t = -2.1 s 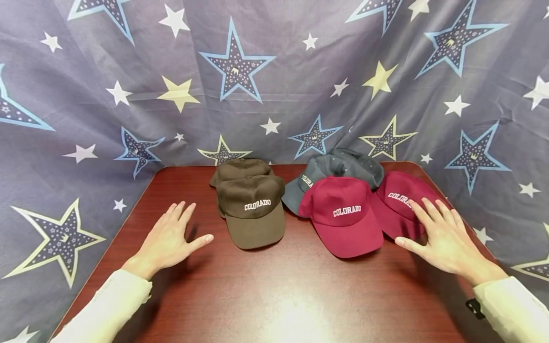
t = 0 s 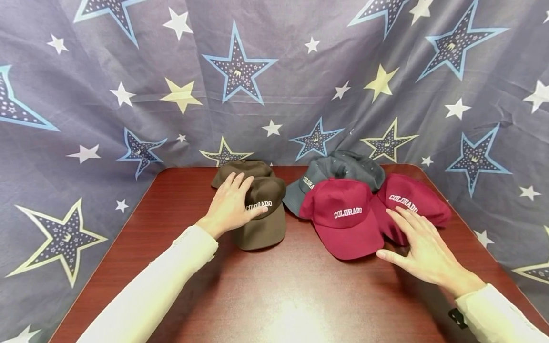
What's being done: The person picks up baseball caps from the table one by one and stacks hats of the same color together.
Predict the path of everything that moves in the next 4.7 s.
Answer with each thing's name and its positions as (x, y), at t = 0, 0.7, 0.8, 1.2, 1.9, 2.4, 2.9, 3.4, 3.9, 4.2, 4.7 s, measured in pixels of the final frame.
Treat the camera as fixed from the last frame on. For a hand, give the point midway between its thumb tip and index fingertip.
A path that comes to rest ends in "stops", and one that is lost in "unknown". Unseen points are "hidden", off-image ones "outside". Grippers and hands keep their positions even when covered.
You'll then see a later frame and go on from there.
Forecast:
brown Colorado baseball cap: (256, 212) (256, 214) (255, 214) (255, 215) (252, 225) (245, 238) (239, 253) (237, 265) (228, 274) (225, 283) (226, 284)
left hand: (253, 191) (253, 193) (253, 193) (253, 194) (249, 203) (241, 215) (234, 227) (234, 237) (225, 245) (223, 252) (226, 252)

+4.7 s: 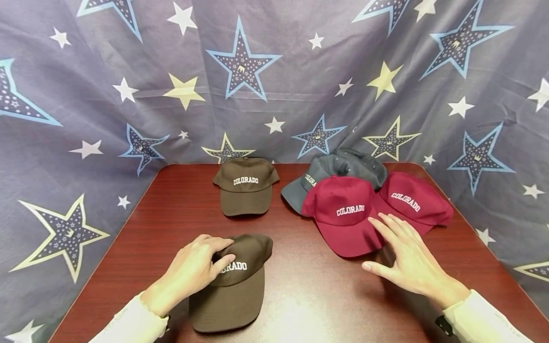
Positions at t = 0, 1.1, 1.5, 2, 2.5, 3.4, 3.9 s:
left hand: (229, 249) (231, 237) (232, 225) (234, 207) (235, 196) (239, 180) (243, 177)

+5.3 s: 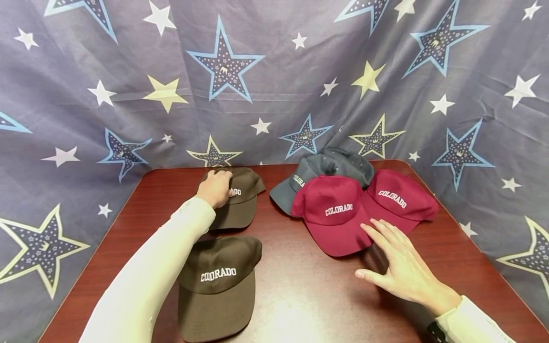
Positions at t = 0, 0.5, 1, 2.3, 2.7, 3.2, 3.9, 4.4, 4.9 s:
brown Colorado baseball cap: (233, 197) (232, 200) (230, 193) (222, 203) (219, 217) (215, 241) (216, 274) (216, 281) (217, 280)
left hand: (228, 185) (224, 185) (221, 176) (214, 183) (211, 193) (208, 215) (211, 250) (213, 257) (215, 255)

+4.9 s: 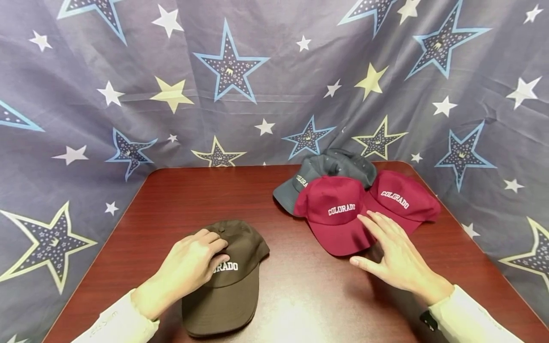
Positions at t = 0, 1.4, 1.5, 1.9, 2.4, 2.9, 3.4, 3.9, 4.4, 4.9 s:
red Colorado baseball cap: (338, 214) (338, 214) (338, 214) (338, 214) (338, 214) (338, 215) (338, 217) (340, 223) (333, 236) (326, 254)
left hand: (220, 252) (225, 243) (225, 241) (231, 234) (246, 229) stops
right hand: (347, 237) (335, 205) (335, 203) (331, 198) (330, 196) (330, 195) (330, 195) (334, 197) (332, 207) (322, 223)

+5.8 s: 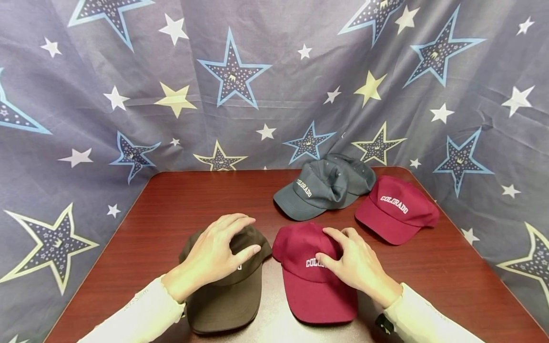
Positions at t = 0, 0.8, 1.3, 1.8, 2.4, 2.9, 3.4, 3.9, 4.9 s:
left hand: (252, 233) (251, 233) (251, 234) (251, 234) (255, 238) (261, 244) (265, 244) stops
right hand: (313, 242) (313, 240) (322, 229) (343, 217) (363, 208) (383, 201) (395, 194) (395, 191) (398, 195)

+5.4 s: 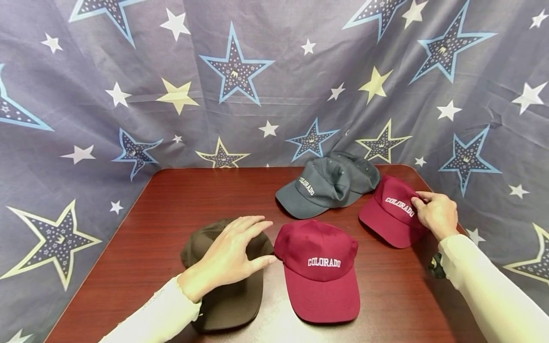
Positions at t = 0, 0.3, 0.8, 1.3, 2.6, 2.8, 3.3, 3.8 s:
red Colorado baseball cap: (398, 212) (399, 211) (398, 208) (393, 206) (329, 240) (325, 247) (320, 264) (318, 265)
right hand: (406, 193) (407, 192) (407, 188) (405, 184) (336, 212) (331, 217) (322, 233) (320, 236)

